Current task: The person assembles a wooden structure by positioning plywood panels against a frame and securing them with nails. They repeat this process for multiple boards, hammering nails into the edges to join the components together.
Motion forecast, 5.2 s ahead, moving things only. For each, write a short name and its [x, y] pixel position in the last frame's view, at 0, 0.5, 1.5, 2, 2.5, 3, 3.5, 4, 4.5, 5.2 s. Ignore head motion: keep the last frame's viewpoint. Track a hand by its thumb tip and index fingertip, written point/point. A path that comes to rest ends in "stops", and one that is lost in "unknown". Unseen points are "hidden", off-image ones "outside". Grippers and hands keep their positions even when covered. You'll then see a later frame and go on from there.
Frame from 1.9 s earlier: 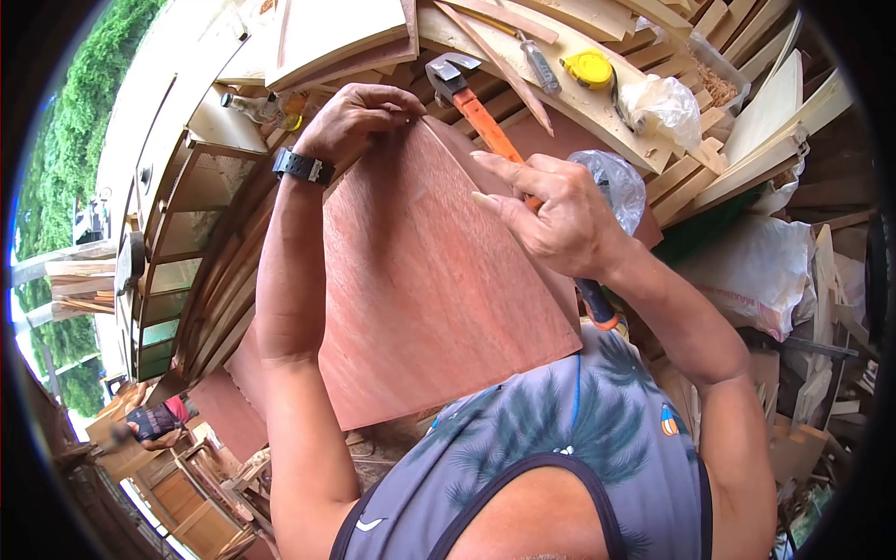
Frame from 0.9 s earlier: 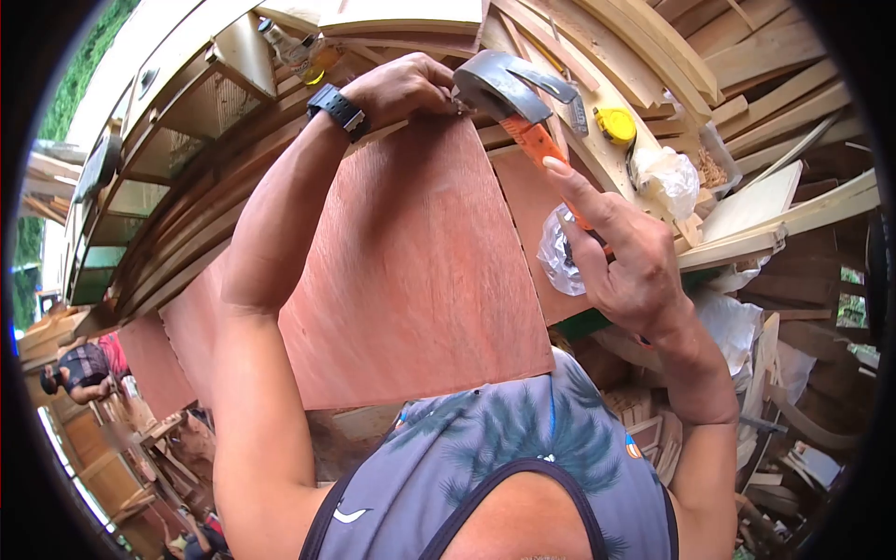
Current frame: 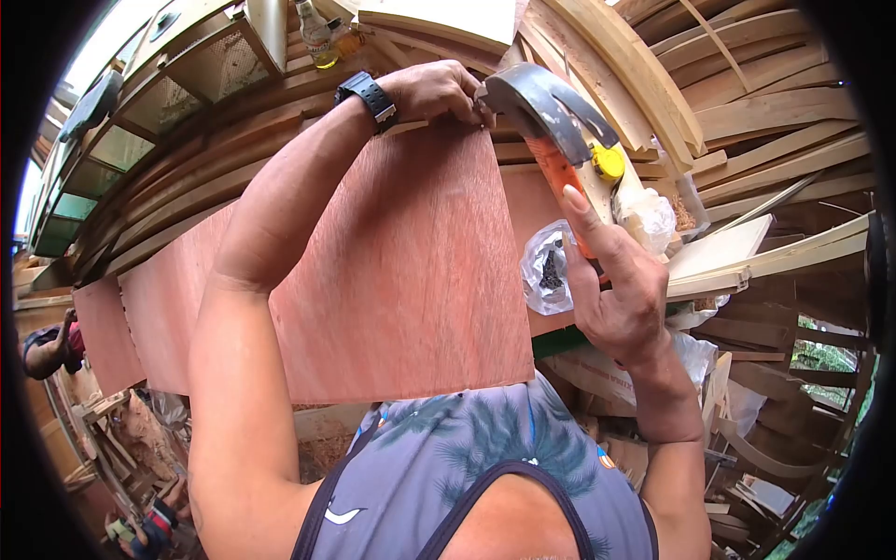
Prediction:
orange and black claw hammer: [574, 199] [568, 197] [542, 204] [579, 266] [615, 306] [605, 342] [596, 375] [587, 385] [656, 425] [622, 288]
long reddish plywood sheet: [375, 280] [366, 285] [340, 294] [269, 281] [256, 286] [253, 373] [287, 210] [287, 210] [287, 210] [316, 248]
left hand: [469, 118]/[487, 113] [469, 122]/[480, 120] [468, 120]/[488, 114] [501, 115]/[512, 106] [478, 121]/[462, 115] [486, 390]/[474, 368] [482, 474]/[476, 465] [481, 480]/[475, 472] [423, 423]/[418, 405] [471, 170]/[488, 138]
right hand: [580, 247]/[570, 183] [582, 241]/[568, 178] [550, 236]/[549, 172] [565, 280]/[589, 226] [607, 313]/[619, 269] [603, 350]/[612, 313] [593, 379]/[602, 342] [585, 392]/[593, 359] [635, 452]/[699, 376] [603, 307]/[637, 254]

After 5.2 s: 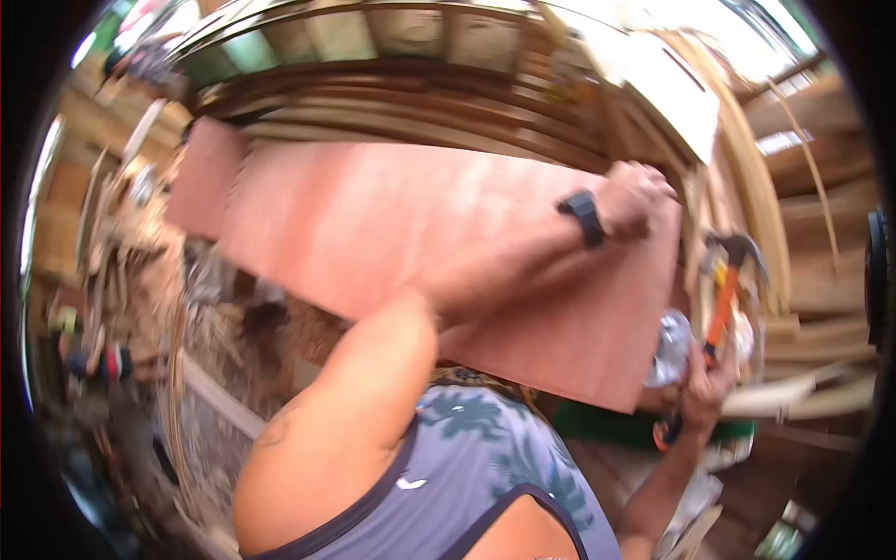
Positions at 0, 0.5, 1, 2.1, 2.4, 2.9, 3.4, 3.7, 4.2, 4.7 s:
orange and black claw hammer: [713, 336] [694, 368] [550, 339] [375, 270] [376, 276] [363, 262] [317, 249] [344, 256] [372, 273] [410, 326]
long reddish plywood sheet: [448, 231] [426, 246] stops
L-shaped plywood and frame assembly: [204, 176] [204, 176] [204, 176] [224, 185] [225, 187] [182, 187] [161, 204] [162, 187] [253, 131] [370, 75]
left hand: [648, 214]/[666, 199] [318, 257]/[312, 240] [203, 169]/[200, 161] [203, 124]/[205, 122] [204, 109]/[204, 116] [153, 156]/[145, 146] [125, 186]/[114, 177] [115, 167]/[112, 161] [171, 65]/[185, 58] [291, 42]/[310, 41]
right hand: [697, 345]/[728, 316] [678, 388]/[702, 350] [522, 352]/[558, 311] [339, 278]/[383, 251] [340, 278]/[380, 255] [329, 265]/[375, 241] [291, 257]/[335, 229] [299, 256]/[347, 229] [315, 262]/[369, 243] [351, 297]/[403, 290]

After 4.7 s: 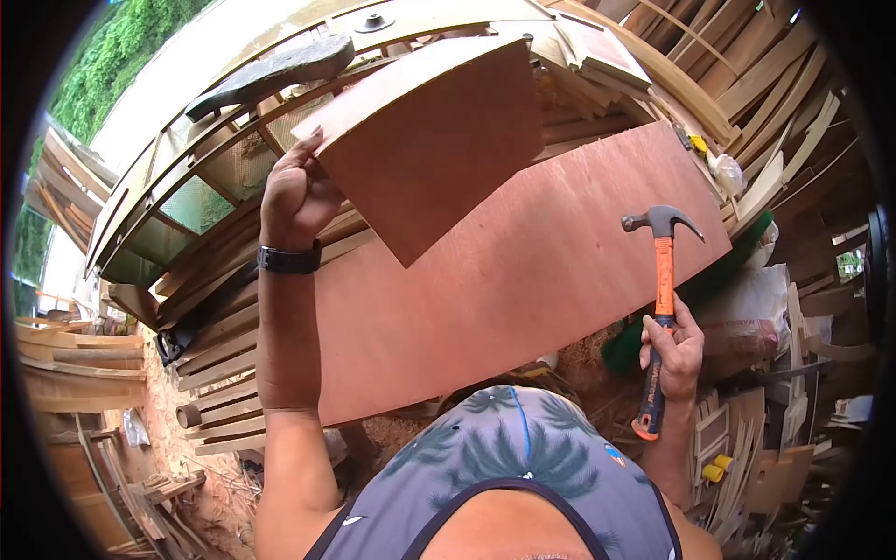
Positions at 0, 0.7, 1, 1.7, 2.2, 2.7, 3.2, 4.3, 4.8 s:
orange and black claw hammer: [665, 311] [746, 318] [723, 349] [707, 250] [722, 257] stops
long reddish plywood sheet: [504, 273] [504, 273] [504, 273] [504, 273] [504, 273] [504, 273] [615, 265] [492, 268] [494, 283]
L-shaped plywood and frame assembly: [427, 140] [693, 153] [747, 186] [744, 197] [746, 193] [810, 270] [787, 243] [682, 190] [646, 182]
small wood-framed plywood panel: hidden [704, 255] [704, 255] [704, 255] [704, 255] [704, 255] [704, 255] [639, 286] [639, 293]
left hand: [314, 133]/[339, 124] [698, 179]/[703, 143] [777, 171]/[781, 165] [813, 309]/[796, 240] [779, 315]/[766, 237] [802, 370]/[823, 314] [569, 324]/[570, 306] [431, 391]/[434, 378] [439, 398]/[443, 389]
right hand: [650, 322]/[659, 289] [750, 326]/[761, 301] [740, 336]/[737, 327] [717, 233]/[714, 230] [740, 243]/[742, 222] [792, 283]/[792, 273] [788, 287]/[792, 280] [693, 229]/[693, 223] [656, 223]/[643, 233]

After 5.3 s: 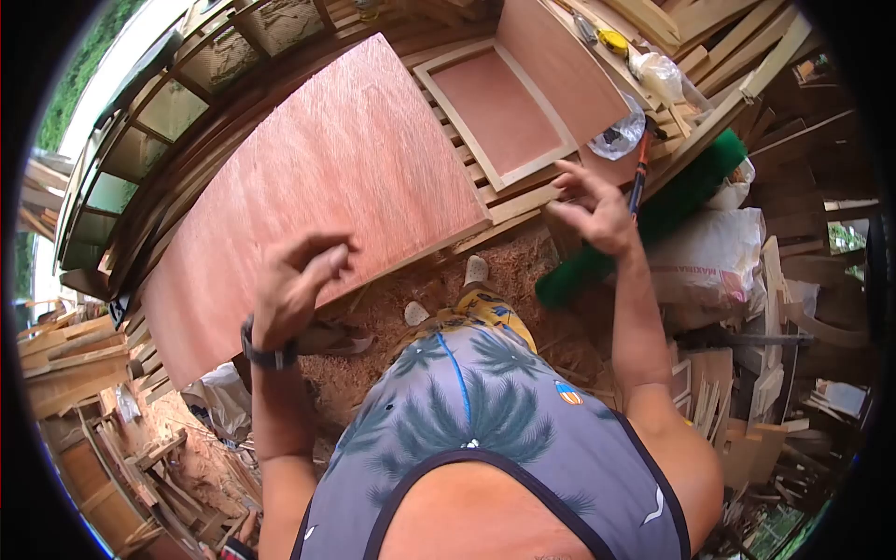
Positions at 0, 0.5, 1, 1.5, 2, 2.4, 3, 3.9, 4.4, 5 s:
orange and black claw hammer: [641, 168] [641, 168] [644, 163] [694, 156] [528, 38] [358, 2] outside [480, 22] [566, 138] [547, 189]
long reddish plywood sheet: [322, 203] [335, 185] [337, 198] [322, 207] [308, 209] [301, 212] [313, 211] [327, 212] [327, 212] [314, 198]
small wood-framed plywood panel: [461, 167] [436, 115] [449, 142] stops
left hand: [339, 249]/[348, 233] [377, 39]/[370, 36] [392, 38]/[379, 30] [392, 42]/[382, 48] [375, 39]/[382, 33] [373, 42]/[383, 34] [359, 53]/[379, 45] [415, 51]/[422, 42] [429, 89]/[434, 84] [486, 143]/[479, 142]
right hand: [557, 207]/[560, 164] [477, 218]/[472, 142] [624, 209]/[652, 199] [723, 146]/[724, 144] unknown

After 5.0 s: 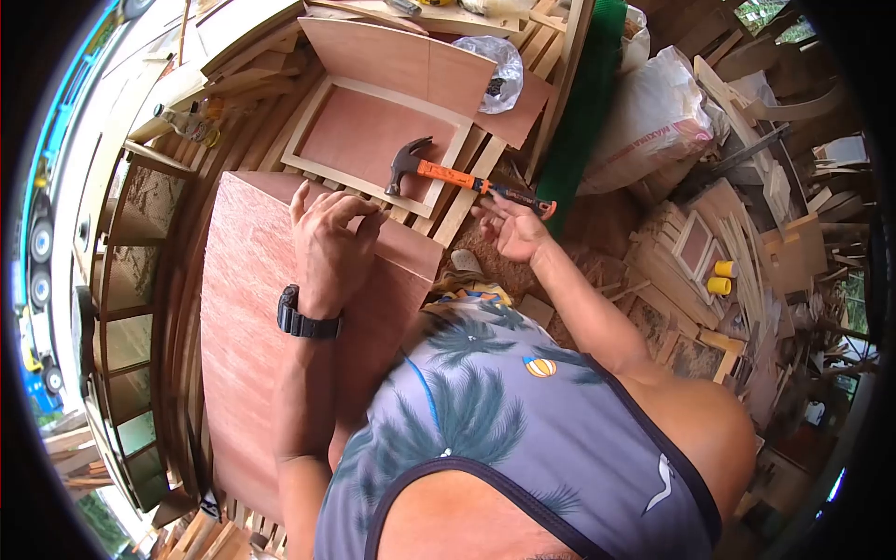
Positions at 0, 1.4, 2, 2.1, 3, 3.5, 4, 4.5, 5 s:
long reddish plywood sheet: [287, 336] [293, 330] [303, 317] [303, 321] [303, 316] [272, 328] [262, 335] [260, 333] [253, 336]
small wood-framed plywood panel: [392, 238] [392, 238] [392, 238] [333, 223] [337, 221] [337, 217] [349, 215] [339, 217] [334, 217]
left hand: [380, 211]/[374, 215] [392, 216]/[375, 218] [235, 164]/[203, 178] [246, 164]/[220, 188] [243, 166]/[213, 167] [413, 299]/[368, 239] [416, 304]/[364, 248] [387, 296]/[356, 249] [397, 303]/[345, 252]
right hand: [499, 196]/[483, 202] [479, 134]/[477, 138] [455, 256]/[413, 208] [426, 280]/[385, 231] [411, 271]/[381, 227] [408, 264]/[377, 231] [403, 264]/[372, 234] [400, 262]/[365, 234] [397, 263]/[357, 235]

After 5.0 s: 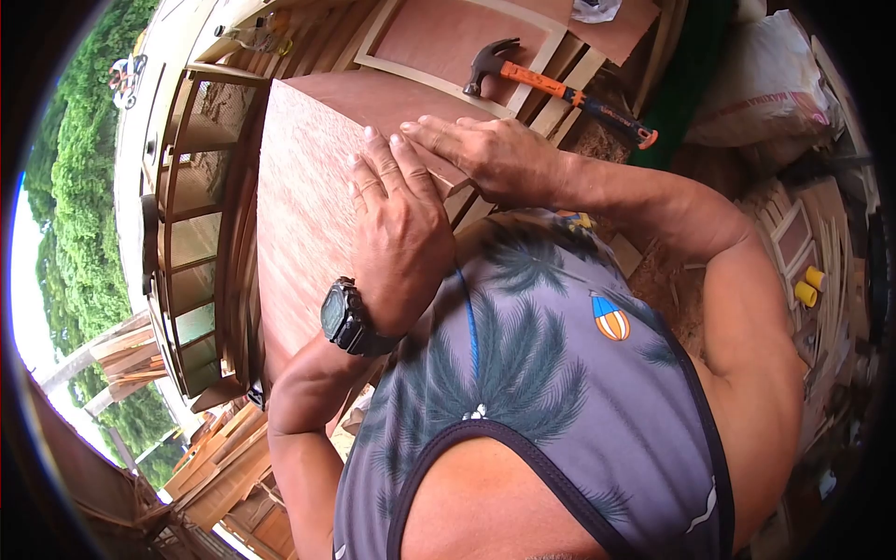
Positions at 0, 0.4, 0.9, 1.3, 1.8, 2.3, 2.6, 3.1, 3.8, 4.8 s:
long reddish plywood sheet: [311, 231] [306, 240] [299, 245] [297, 236] [294, 231] [294, 232] [294, 232] [293, 236] [288, 243] [324, 254]
small wood-framed plywood panel: [375, 104] [369, 108] [362, 114] [364, 105] [354, 105] [354, 107] [353, 107] [350, 108] [346, 115] [425, 59]
left hand: [449, 205]/[390, 142] [412, 197]/[382, 151] [398, 204]/[369, 154] [400, 199]/[354, 127] [408, 194]/[382, 136] [413, 195]/[389, 141] [415, 192]/[388, 139] [418, 188]/[392, 140] [406, 194]/[382, 141] [478, 175]/[468, 178]
right hand: [458, 162]/[412, 127] [449, 161]/[405, 129] [443, 165]/[396, 135] [440, 165]/[409, 113] [429, 171]/[412, 118] [429, 173]/[413, 123] [427, 175]/[411, 123] [423, 177]/[411, 125] [417, 186]/[399, 128] [516, 115]/[495, 75]

